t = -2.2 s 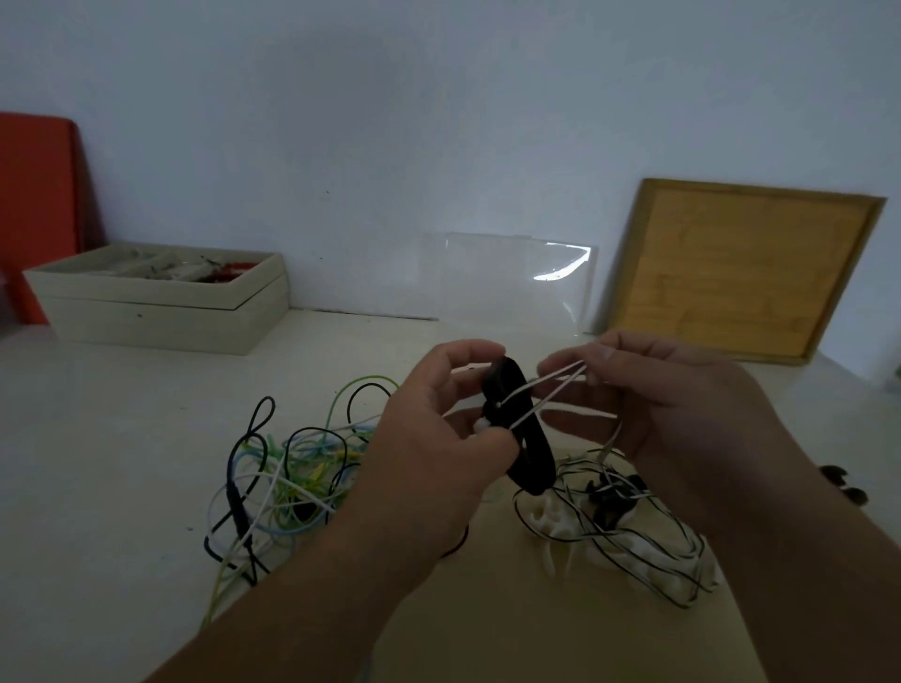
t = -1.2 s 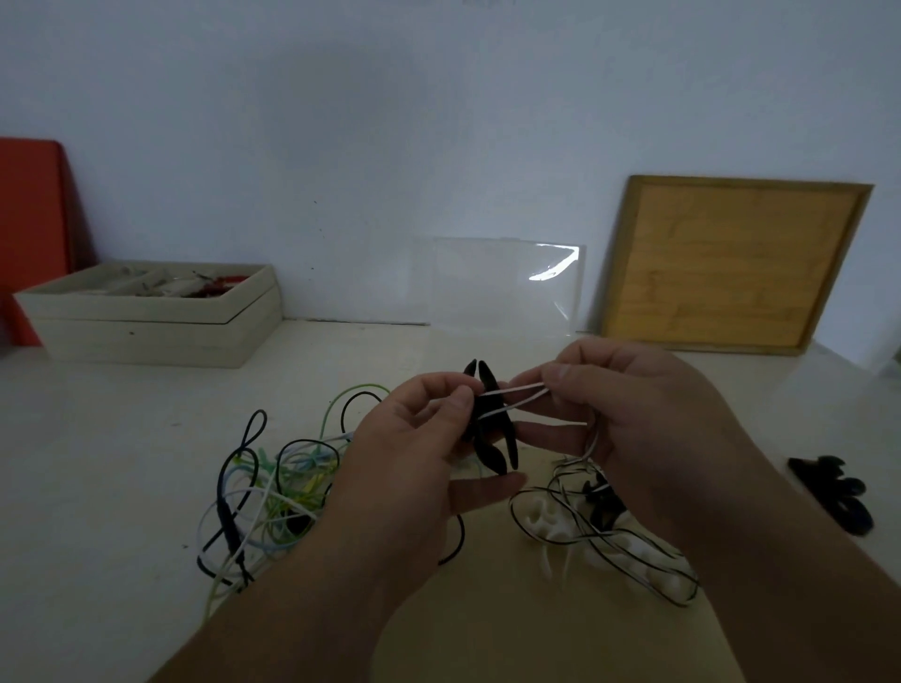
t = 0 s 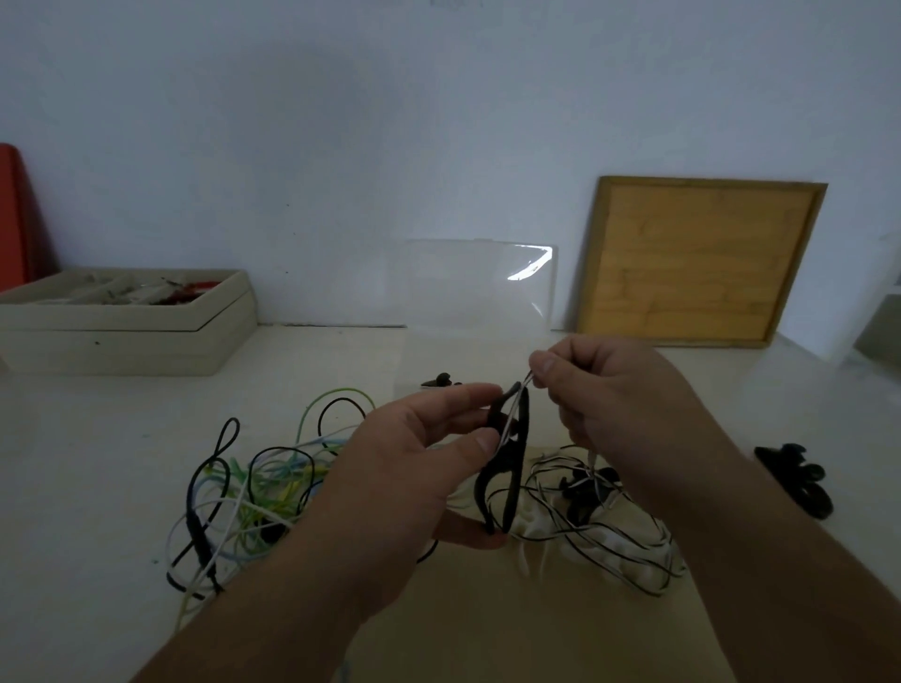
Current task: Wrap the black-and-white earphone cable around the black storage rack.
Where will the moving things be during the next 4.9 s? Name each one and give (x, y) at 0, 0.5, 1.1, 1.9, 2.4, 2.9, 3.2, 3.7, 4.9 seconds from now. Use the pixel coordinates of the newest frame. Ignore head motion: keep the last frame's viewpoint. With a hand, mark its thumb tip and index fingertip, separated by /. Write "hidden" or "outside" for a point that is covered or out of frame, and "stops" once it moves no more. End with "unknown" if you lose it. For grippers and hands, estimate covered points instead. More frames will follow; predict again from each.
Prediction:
black cable storage rack: (504, 456) (480, 417) (429, 393) (502, 459) (453, 371) (412, 367) (436, 390) (515, 457) (456, 410)
black-and-white earphone cable: (588, 500) (563, 518) (537, 528) (574, 497) (559, 518) (556, 520) (554, 509) (576, 502) (558, 510)
left hand: (497, 434)/(513, 392) (463, 404)/(480, 391) (416, 378)/(427, 372) (485, 441)/(506, 423) (424, 366)/(443, 355) (388, 353)/(415, 356) (421, 382)/(428, 373) (491, 439)/(514, 423) (444, 397)/(453, 383)
right hand: (528, 353)/(532, 392) (480, 407)/(490, 453) (445, 457)/(449, 499) (539, 333)/(533, 373) (482, 397)/(476, 454) (475, 434)/(479, 487) (472, 424)/(478, 451) (569, 322)/(550, 363) (487, 403)/(490, 443)

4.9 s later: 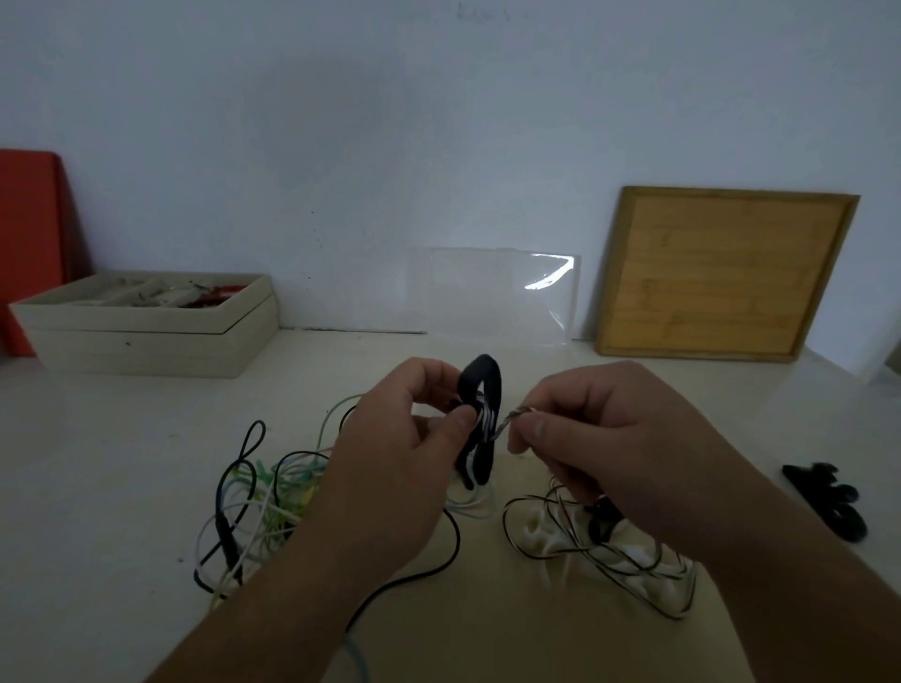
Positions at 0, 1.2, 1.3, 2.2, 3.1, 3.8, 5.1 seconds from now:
black cable storage rack: (479, 420) (456, 387) (455, 387) (500, 427) (515, 465) (524, 444) (288, 339)
black-and-white earphone cable: (583, 524) (566, 536) (569, 540) (588, 487) (598, 487) (577, 483) (519, 396)
left hand: (467, 405)/(476, 392) (429, 373)/(444, 371) (428, 373)/(442, 372) (492, 414)/(509, 401) (501, 439)/(531, 422) (515, 432)/(532, 413) (262, 320)/(274, 305)
right hand: (512, 414)/(515, 454) (487, 447)/(481, 485) (481, 453)/(501, 487) (551, 386)/(538, 409) (551, 366)/(530, 379) (532, 374)/(521, 420) (617, 438)/(629, 451)

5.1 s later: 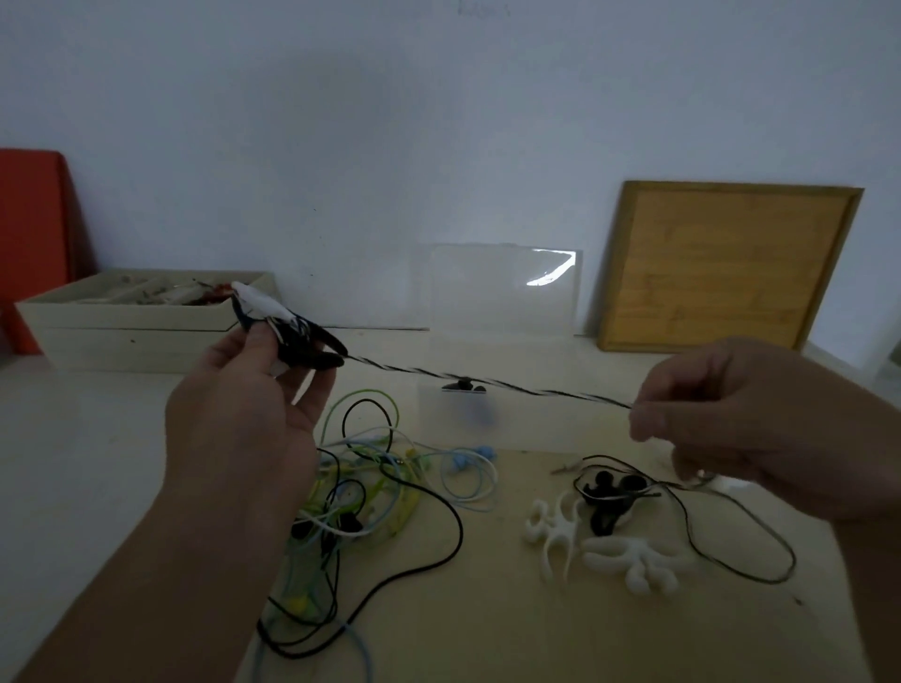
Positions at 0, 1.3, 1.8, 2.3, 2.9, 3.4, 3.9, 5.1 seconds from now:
black cable storage rack: (291, 335) (517, 452) (537, 454) (508, 405) (467, 392) (479, 410) (519, 447) (489, 418)
black-and-white earphone cable: (521, 390) (544, 432) (555, 435) (517, 389) (472, 376) (494, 400) (541, 429) (504, 417)
left hand: (266, 316)/(278, 301) (504, 435)/(518, 423) (522, 438)/(540, 425) (492, 403)/(498, 382) (448, 377)/(459, 374) (469, 402)/(475, 386) (509, 429)/(519, 416) (480, 413)/(487, 397)
right hand: (619, 430)/(631, 444) (571, 333)/(556, 363) (570, 336)/(555, 367) (503, 421)/(508, 476) (491, 456)/(493, 506) (517, 414)/(503, 451) (548, 359)/(548, 377) (490, 457)/(509, 490)

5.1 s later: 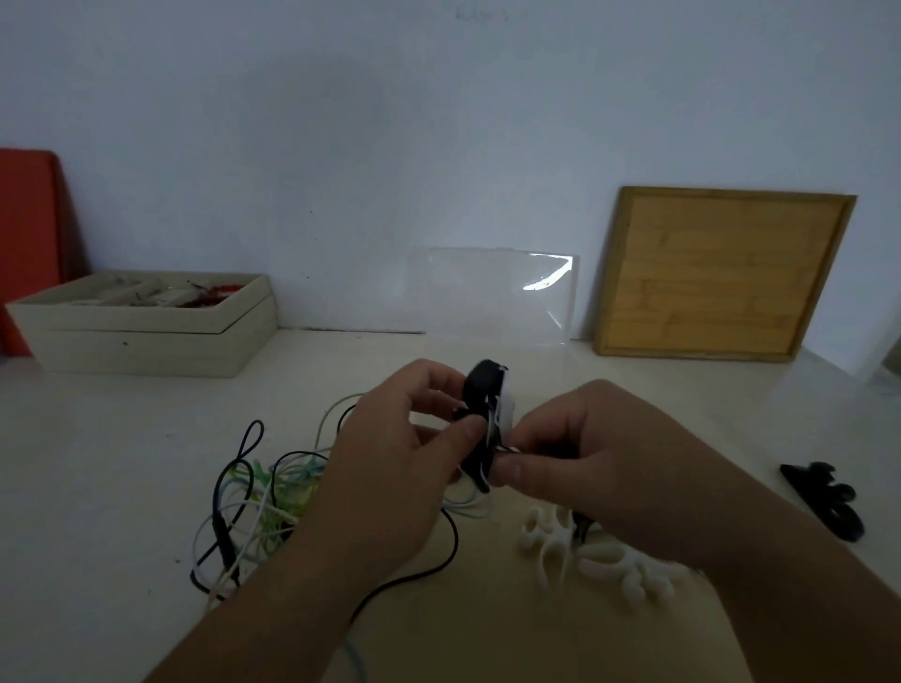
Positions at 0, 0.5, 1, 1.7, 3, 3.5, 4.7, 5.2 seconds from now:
black cable storage rack: (483, 423) (497, 445) (531, 466) (423, 374) (532, 430) (402, 350) (457, 384) (522, 444)
black-and-white earphone cable: (498, 423) (517, 446) (549, 464) (425, 371) (546, 425) (417, 355) (473, 382) (539, 437)
left hand: (474, 417)/(481, 402) (493, 436)/(507, 418) (517, 456)/(540, 431) (403, 355)/(416, 350) (519, 425)/(536, 388) (378, 337)/(398, 318) (451, 377)/(455, 358) (514, 432)/(528, 415)
right hand: (484, 463)/(503, 497) (527, 406)/(538, 414) (534, 382)/(550, 423) (475, 460)/(458, 501) (527, 387)/(526, 437) (503, 427)/(517, 471) (516, 400)/(523, 441) (553, 357)/(557, 371)

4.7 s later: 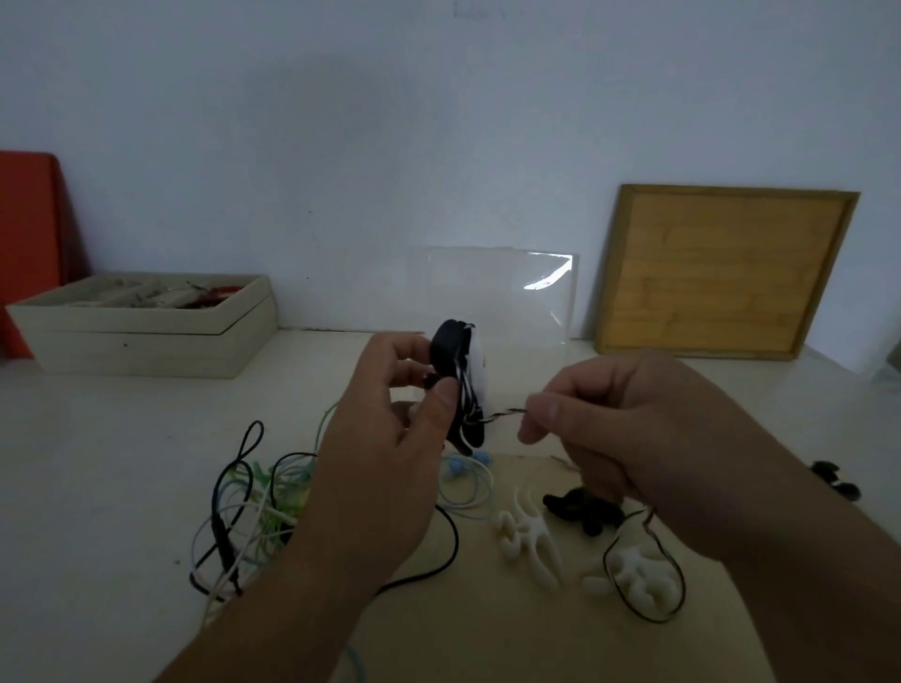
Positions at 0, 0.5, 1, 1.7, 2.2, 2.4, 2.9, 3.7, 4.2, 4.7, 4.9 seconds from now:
black cable storage rack: (458, 384) (523, 445) (532, 428) (434, 379) (490, 423) (516, 445) (529, 421) (422, 369) (513, 440) (536, 429) (519, 412)
black-and-white earphone cable: (473, 383) (540, 438) (545, 422) (437, 373) (504, 426) (532, 442) (540, 412) (426, 361) (530, 439) (544, 421) (520, 399)
left hand: (452, 377)/(456, 358) (516, 432)/(529, 415) (524, 418)/(537, 387) (413, 358)/(432, 353) (487, 415)/(496, 396) (502, 433)/(520, 416) (525, 407)/(530, 383) (403, 353)/(417, 347) (501, 425)/(515, 411) (522, 429)/(538, 396) (497, 404)/(526, 381)
right hand: (516, 400)/(524, 442) (554, 357)/(558, 371) (516, 394)/(530, 449) (489, 456)/(475, 485) (521, 411)/(523, 444) (555, 360)/(560, 391) (514, 394)/(521, 449) (500, 423)/(486, 446) (533, 358)/(544, 403) (530, 378)/(528, 434) (523, 380)/(505, 417)

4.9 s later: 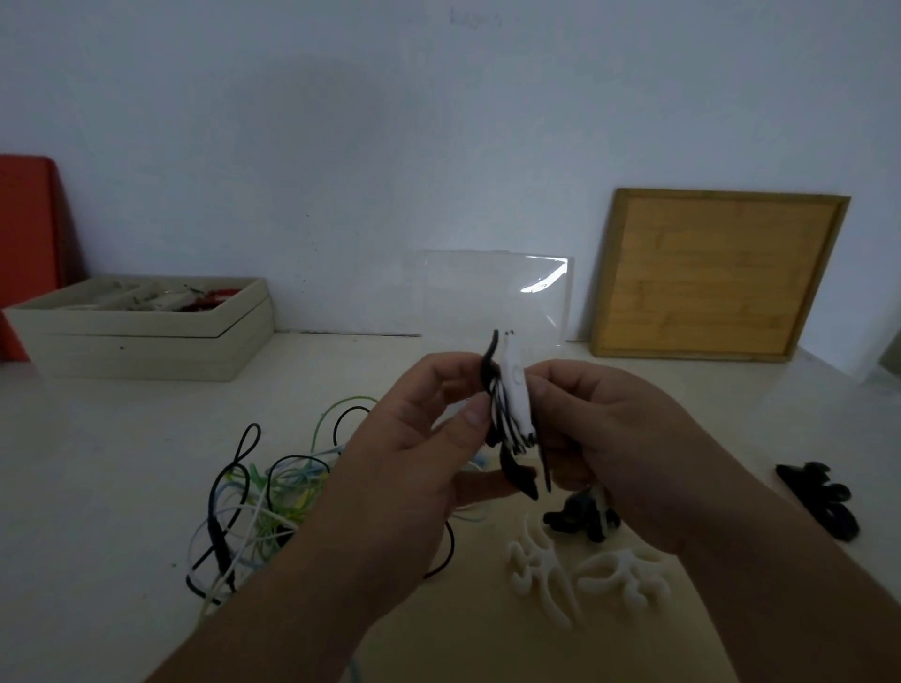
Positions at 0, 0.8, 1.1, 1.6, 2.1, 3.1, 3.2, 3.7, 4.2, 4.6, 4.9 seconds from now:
black cable storage rack: (512, 414) (450, 406) (475, 426) (490, 430) (501, 467) (511, 461) (514, 464) (508, 453) (510, 465) stops
black-and-white earphone cable: (514, 401) (462, 403) (488, 429) (503, 438) (517, 476) (520, 479) (521, 481) (517, 471) (518, 478) stops
left hand: (491, 406)/(520, 383) (440, 394)/(445, 380) (479, 420)/(480, 395) (500, 444)/(530, 402) (504, 478)/(524, 448) (504, 463)/(499, 399) (505, 465)/(503, 400) (502, 444)/(501, 388) (499, 464)/(493, 398) (497, 463)/(489, 400) (505, 462)/(495, 401)
right hand: (517, 383)/(500, 419) (477, 446)/(472, 485) (498, 422)/(493, 421) (503, 406)/(506, 408) (488, 430)/(493, 434) (482, 398)/(495, 423) (478, 399)/(493, 423) (483, 392)/(504, 417) (478, 403)/(499, 427) (472, 406)/(495, 429) (469, 405)/(503, 436)

